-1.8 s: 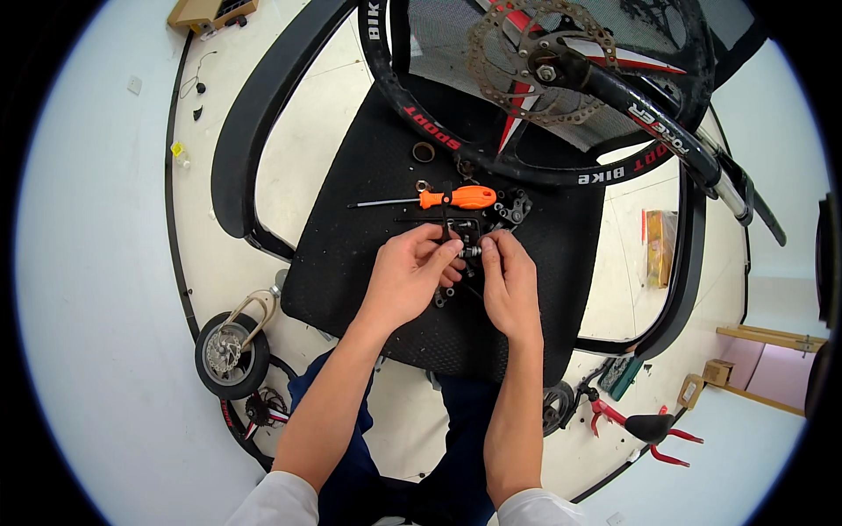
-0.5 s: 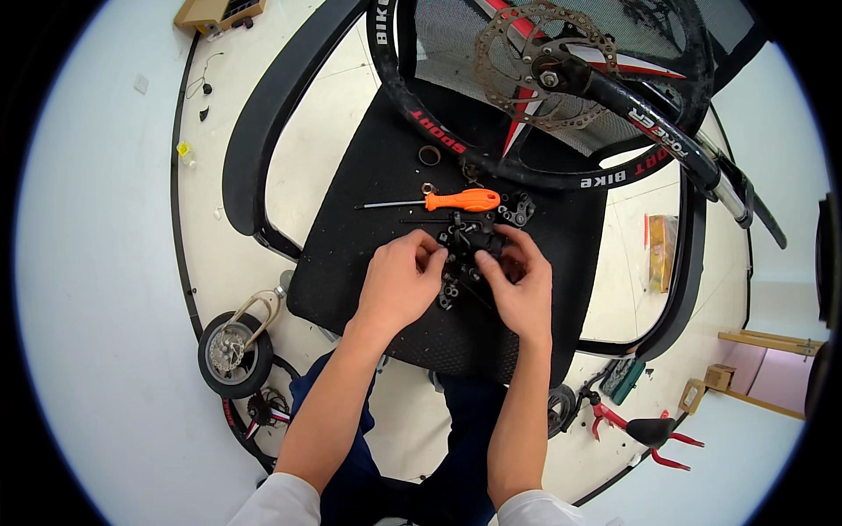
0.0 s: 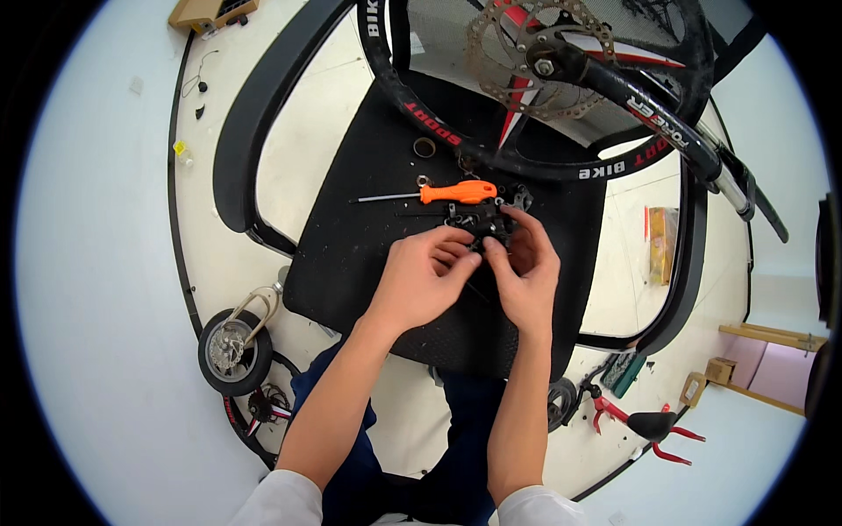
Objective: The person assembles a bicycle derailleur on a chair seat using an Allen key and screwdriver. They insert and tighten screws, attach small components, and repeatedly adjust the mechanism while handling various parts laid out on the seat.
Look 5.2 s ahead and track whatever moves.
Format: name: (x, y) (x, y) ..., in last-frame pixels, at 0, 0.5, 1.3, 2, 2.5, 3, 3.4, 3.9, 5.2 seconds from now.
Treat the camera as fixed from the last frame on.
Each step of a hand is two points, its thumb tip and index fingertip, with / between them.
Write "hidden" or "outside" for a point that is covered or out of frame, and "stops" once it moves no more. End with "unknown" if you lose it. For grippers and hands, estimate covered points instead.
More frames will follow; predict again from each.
black brake caliper with mounting bracket: (518, 197) (518, 197) (518, 197) (518, 197) (522, 211) (399, 219) (381, 206) (385, 216) (421, 236)
black brake caliper body: (483, 224) (478, 284) (498, 283) (524, 272) stops
left hand: (465, 255)/(461, 239) (453, 264)/(444, 233) (485, 276)/(483, 248) (464, 233)/(466, 227) (476, 233)/(473, 224) (407, 201)/(407, 204) (374, 196)/(374, 192) (379, 197)/(384, 199) (410, 212)/(434, 215)
right hand: (489, 242)/(503, 213) (495, 257)/(525, 226) (489, 310)/(506, 277) (513, 225)/(545, 201) (507, 230)/(529, 198) (461, 222)/(470, 192) (445, 238)/(447, 218) (497, 219)/(505, 208) (469, 244)/(458, 244)

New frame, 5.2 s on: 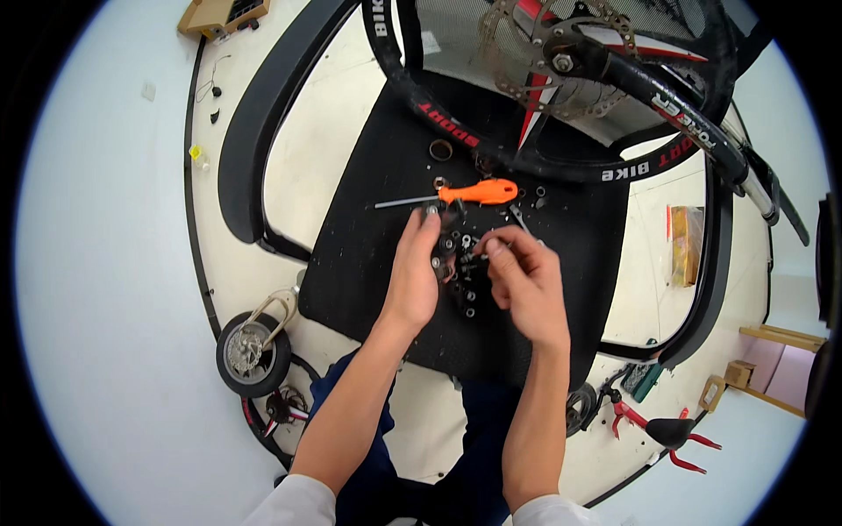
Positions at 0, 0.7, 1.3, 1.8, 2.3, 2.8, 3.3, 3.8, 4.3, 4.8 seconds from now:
black brake caliper with mounting bracket: (441, 243) (430, 229) (434, 232) (435, 233) (428, 228) (459, 238) (424, 227) (426, 236) (432, 248) (430, 246)
long black Allen key: hidden hidden hidden hidden hidden hidden hidden (466, 232) (497, 242) (486, 247)
small black Allen key: (484, 256) (494, 250) (462, 243) (462, 241) (453, 242) (483, 239) (512, 224) hidden hidden hidden
left hand: (429, 219)/(454, 221) (412, 210)/(448, 212) (425, 223)/(459, 211) (431, 225)/(459, 214) (425, 222)/(458, 207) (431, 207)/(475, 202) (404, 195)/(433, 202) (405, 204)/(428, 207) (416, 207)/(441, 226) (442, 219)/(441, 231)
right hand: (490, 252)/(478, 252) (507, 233)/(492, 246) (471, 247)/(462, 249) (472, 249)/(467, 244) (458, 250)/(460, 243) (498, 233)/(480, 255) (510, 236)/(518, 216) (487, 243)/(496, 239) (505, 252)/(509, 248) (503, 256)/(507, 260)

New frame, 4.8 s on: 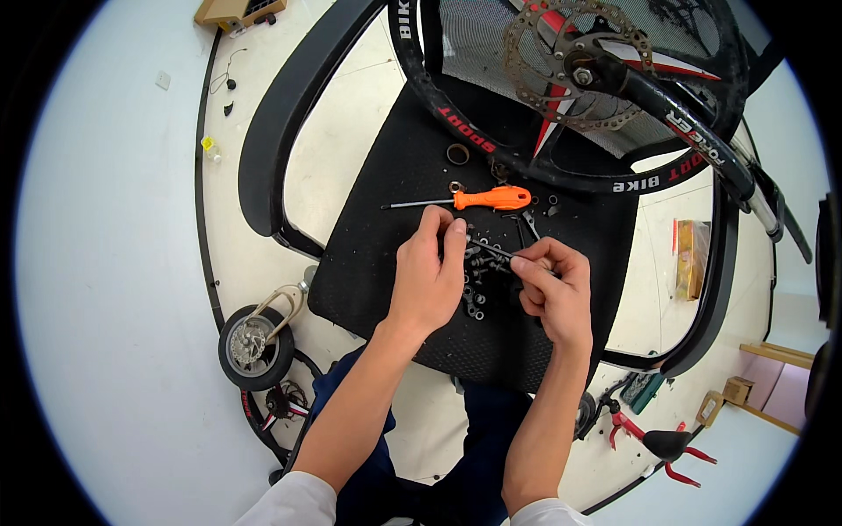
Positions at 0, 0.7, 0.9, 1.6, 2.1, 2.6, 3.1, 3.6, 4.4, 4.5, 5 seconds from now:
black brake caliper with mounting bracket: (445, 247) (459, 260) (457, 252) (470, 254) (481, 261) (473, 282) (480, 292) (479, 320) (465, 251) (463, 256) (473, 256)
long black Allen key: (500, 251) (503, 260) (564, 257) (540, 234) (501, 248) (502, 265) (542, 266) (584, 268) (481, 374) (478, 378) (477, 382)
left hand: (459, 221)/(457, 233) (456, 219)/(463, 244) (449, 212)/(465, 234) (472, 227)/(479, 231) (479, 231)/(483, 250) (483, 249)/(481, 272) (490, 265)/(480, 287) (494, 286)/(493, 313) (457, 214)/(476, 192) (457, 220)/(475, 196) (482, 264)/(489, 235)
right hand: (515, 260)/(519, 265) (516, 253)/(519, 264) (553, 263)/(538, 249) (549, 229)/(536, 250) (511, 244)/(506, 264) (500, 272)/(511, 279) (497, 276)/(505, 288) (508, 303)/(523, 306) (499, 277)/(515, 311) (496, 278)/(512, 313) (492, 285)/(506, 319)

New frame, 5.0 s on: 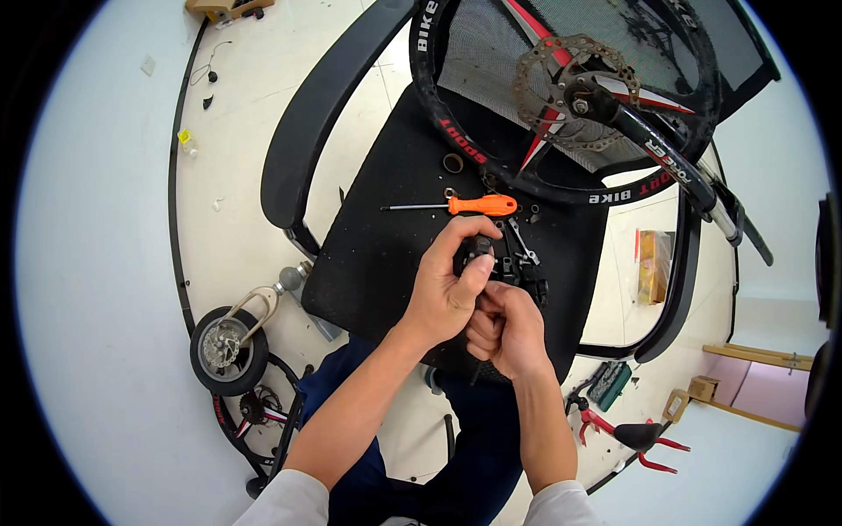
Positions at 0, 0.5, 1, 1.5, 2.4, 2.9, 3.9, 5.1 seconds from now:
black brake caliper with mounting bracket: (476, 255) (496, 281) (471, 250) (462, 260) (462, 258) (479, 272) (488, 259) (513, 289)
long black Allen key: (478, 371) (484, 381) hidden hidden (537, 261) (508, 246) (500, 218) (589, 268)
left hand: (485, 262)/(490, 237) (513, 288)/(513, 256) (478, 240)/(477, 227) (449, 229)/(472, 235) (461, 218)/(481, 226) (477, 240)/(498, 254) (481, 252)/(492, 243) (517, 275)/(508, 279)
right hand: (489, 283)/(501, 312) (495, 290)/(500, 323) (486, 272)/(477, 292) (469, 283)/(468, 280) (535, 249)/(528, 256) (506, 260)/(501, 266) (507, 261)/(501, 240) (578, 253)/(555, 274)

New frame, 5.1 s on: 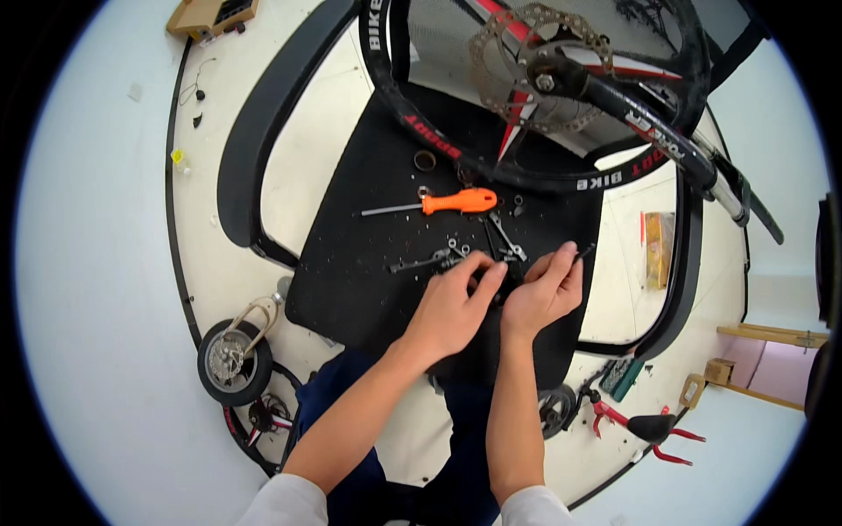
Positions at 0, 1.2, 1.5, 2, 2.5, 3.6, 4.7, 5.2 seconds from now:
black brake caliper with mounting bracket: (497, 283) (447, 256) (446, 250) (426, 248) (426, 256) (436, 251) (418, 253) (430, 262)
long black Allen key: (579, 256) (504, 326) (454, 325) (440, 286) (465, 248) (517, 185) hidden (473, 263)
left hand: (500, 269)/(493, 272) (450, 257)/(461, 226) (442, 225)/(465, 220) (416, 209)/(445, 206) (422, 220)/(456, 220) (447, 221)/(455, 236) (415, 209)/(445, 234) (436, 218)/(462, 239)
right hand: (566, 241)/(542, 265) (478, 262)/(456, 274) (468, 242)/(462, 249) (453, 257)/(452, 254) (472, 254)/(471, 242) (498, 198)/(486, 205) (459, 313)/(454, 274) (475, 309)/(461, 267)

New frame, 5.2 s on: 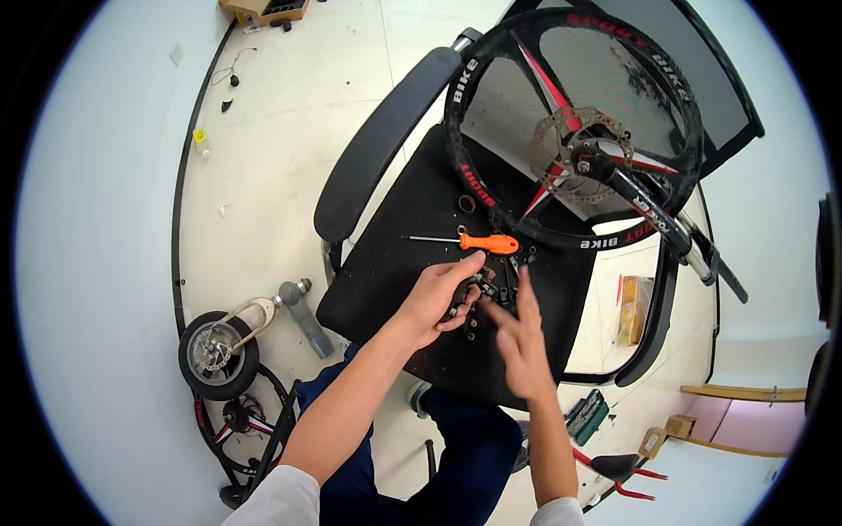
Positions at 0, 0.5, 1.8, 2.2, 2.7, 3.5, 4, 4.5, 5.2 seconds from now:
black brake caliper with mounting bracket: (464, 292) (474, 291) (484, 307) (474, 289) (489, 292) (482, 283) (485, 290) (472, 277) (482, 282)
long black Allen key: (500, 297) (502, 293) (508, 311) (523, 296) (543, 277) (550, 291) (554, 301) (499, 286) (496, 339)
left hand: (478, 257)/(492, 278) (482, 257)/(492, 278) (489, 278)/(502, 287) (474, 261)/(490, 274) (490, 269)/(493, 291) (480, 258)/(488, 276) (487, 279)/(481, 296) (471, 251)/(479, 265) (481, 258)/(484, 273)
right hand: (498, 333)/(488, 300) (510, 317)/(491, 292) (522, 293)/(507, 278) (501, 320)/(490, 301) (525, 304)/(514, 285) (497, 315)/(493, 289) (567, 298)/(522, 280) (495, 332)/(483, 293) (543, 299)/(502, 295)

